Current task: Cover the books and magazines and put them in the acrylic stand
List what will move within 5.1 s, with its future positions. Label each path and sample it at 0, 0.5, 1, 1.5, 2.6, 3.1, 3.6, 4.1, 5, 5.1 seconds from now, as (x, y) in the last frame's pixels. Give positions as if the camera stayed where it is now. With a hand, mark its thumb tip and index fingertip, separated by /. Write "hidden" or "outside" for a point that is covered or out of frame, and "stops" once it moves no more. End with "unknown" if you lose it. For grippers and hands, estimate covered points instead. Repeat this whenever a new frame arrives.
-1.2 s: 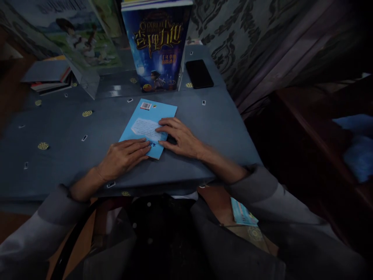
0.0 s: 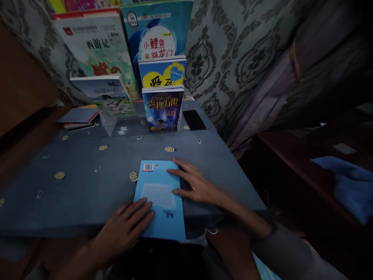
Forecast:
light blue paperback with a girl on the cover: (159, 198) (154, 164) (159, 157) (160, 155) (143, 165) (143, 163) stops
left hand: (141, 226)/(156, 215) (132, 156)/(137, 153) (140, 135)/(154, 137) (146, 134)/(157, 135) (155, 147)/(160, 141) (165, 164)/(174, 158) (166, 167)/(175, 161) (152, 160)/(145, 148) (149, 205)/(157, 179) (156, 204)/(164, 177)
right hand: (172, 193)/(167, 170) (176, 174)/(166, 166) (171, 143)/(161, 147) (174, 141)/(164, 146) (171, 164)/(164, 162) (180, 154)/(177, 148) (175, 158)/(170, 153) (171, 164)/(166, 161) stops

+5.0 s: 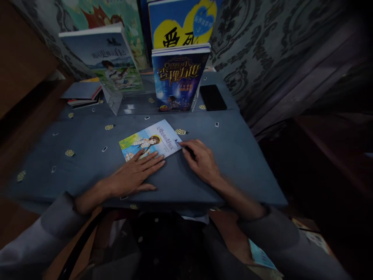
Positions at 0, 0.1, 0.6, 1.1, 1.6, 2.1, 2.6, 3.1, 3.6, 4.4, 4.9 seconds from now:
light blue paperback with a girl on the cover: (150, 144) (150, 143) (149, 148) (144, 160) (122, 141) (35, 24) (87, 47) (106, 54) (108, 52) (106, 51) (107, 55)
left hand: (156, 188)/(165, 164) (164, 188)/(173, 162) (162, 141)/(160, 126) (152, 120)/(150, 130) (100, 114)/(126, 119) (30, 22)/(49, 34) (73, 39)/(79, 48) (95, 64)/(97, 63) (98, 63)/(90, 47) (99, 64)/(94, 53) (98, 66)/(94, 55)
right hand: (183, 149)/(176, 146) (184, 149)/(176, 145) (182, 149)/(178, 148) (168, 155)/(177, 149) (155, 137)/(158, 138) (107, 35)/(106, 36) (123, 48)/(113, 43) (135, 64)/(130, 55) (136, 64)/(131, 56) (133, 67)/(130, 56) (133, 68)/(130, 57)

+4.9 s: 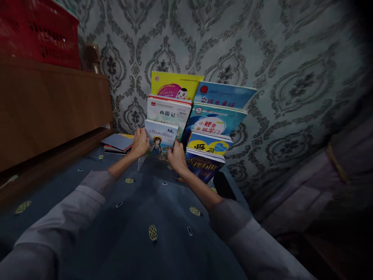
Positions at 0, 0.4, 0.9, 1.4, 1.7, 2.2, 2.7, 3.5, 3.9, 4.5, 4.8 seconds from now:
thin gray-blue notebook: (117, 142) (117, 142) (120, 141) (120, 143) (119, 142) (117, 147) (107, 161) (140, 203) (188, 240) (191, 238) (188, 236)
left hand: (146, 137)/(147, 132) (143, 143)/(146, 133) (122, 154)/(125, 142) (117, 152)/(123, 146) (117, 150)/(121, 149) (117, 154)/(122, 145) (102, 169)/(111, 164) (144, 215)/(148, 207) (197, 274)/(200, 251) (160, 243)/(164, 234) (164, 216)/(167, 210)
right hand: (170, 148)/(170, 141) (169, 154)/(169, 142) (169, 196)/(166, 184) (169, 199)/(165, 190) (169, 198)/(163, 193) (169, 199)/(163, 197) (168, 199)/(162, 199) (170, 204)/(166, 199) (189, 233)/(181, 222) (189, 239)/(181, 223) (190, 240)/(181, 224)

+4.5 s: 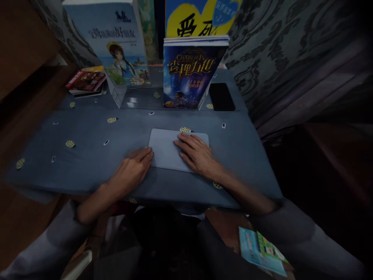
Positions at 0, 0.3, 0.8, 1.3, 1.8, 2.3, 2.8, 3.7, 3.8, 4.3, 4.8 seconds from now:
thin gray-blue notebook: (177, 151) (175, 151) (175, 150) (177, 149) (181, 150) (182, 149) (181, 151) (179, 151) (177, 152) (177, 186) (185, 149)
left hand: (150, 161)/(155, 155) (153, 142)/(157, 137) (158, 140)/(164, 136) (173, 141)/(181, 135) (184, 153)/(195, 149) (200, 148)/(212, 146) (194, 168)/(212, 172) (157, 174)/(162, 160) (159, 179)/(163, 161) (151, 199)/(158, 192) (154, 158)/(150, 170)
right hand: (180, 153)/(172, 144) (180, 153)/(171, 144) (180, 153)/(172, 144) (182, 153)/(180, 138) (205, 145)/(196, 135) (215, 138)/(203, 128) (209, 142)/(198, 134) (193, 159)/(191, 142) (190, 166)/(189, 146) (204, 208)/(191, 189) (213, 149)/(209, 141)

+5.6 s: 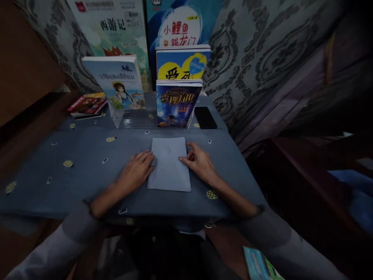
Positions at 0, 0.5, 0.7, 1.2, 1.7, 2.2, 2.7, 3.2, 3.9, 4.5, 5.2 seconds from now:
thin gray-blue notebook: (169, 163) (169, 161) (168, 161) (169, 163) (169, 165) (170, 163) (170, 160) (170, 161) (167, 161) (159, 150) (159, 152)
left hand: (153, 165)/(155, 158) (152, 161)/(154, 154) (154, 153)/(156, 147) (155, 149)/(156, 144) (155, 149)/(157, 143) (166, 155)/(172, 148) (181, 179)/(193, 176) (179, 190)/(194, 192) (167, 186)/(181, 187) (163, 168)/(165, 157) (173, 161)/(172, 160)
right hand: (180, 157)/(183, 144) (153, 181)/(147, 178) (155, 182)/(147, 178) (154, 171)/(150, 158) (178, 153)/(175, 141) (183, 146)/(176, 140) (181, 148)/(175, 142) (179, 154)/(175, 143) (178, 155)/(176, 144) (183, 150)/(176, 147) (186, 146)/(178, 146)

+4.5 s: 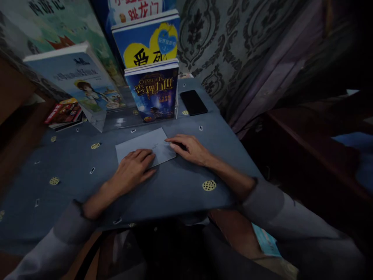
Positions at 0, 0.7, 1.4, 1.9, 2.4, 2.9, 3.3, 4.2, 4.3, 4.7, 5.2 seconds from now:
thin gray-blue notebook: (146, 150) (146, 152) (146, 150) (152, 154) (155, 153) (157, 154) (156, 155) (155, 155) (155, 156) (145, 155) (114, 132)
left hand: (154, 167)/(155, 156) (163, 159)/(162, 157) (157, 158)/(159, 156) (137, 157)/(136, 150) (149, 163)/(149, 150) (150, 164)/(150, 148) (155, 157)/(149, 143) (142, 140)/(140, 132) (141, 143)/(139, 133) (126, 142)/(128, 136) (93, 133)/(96, 125)
right hand: (170, 145)/(163, 143) (172, 140)/(165, 142) (171, 147)/(165, 146) (172, 144)/(167, 144) (163, 170)/(161, 152) (160, 143)/(162, 129) (158, 168)/(159, 150) (162, 165)/(159, 151) (163, 164)/(160, 150) (157, 142)/(160, 135) (132, 127)/(131, 131)

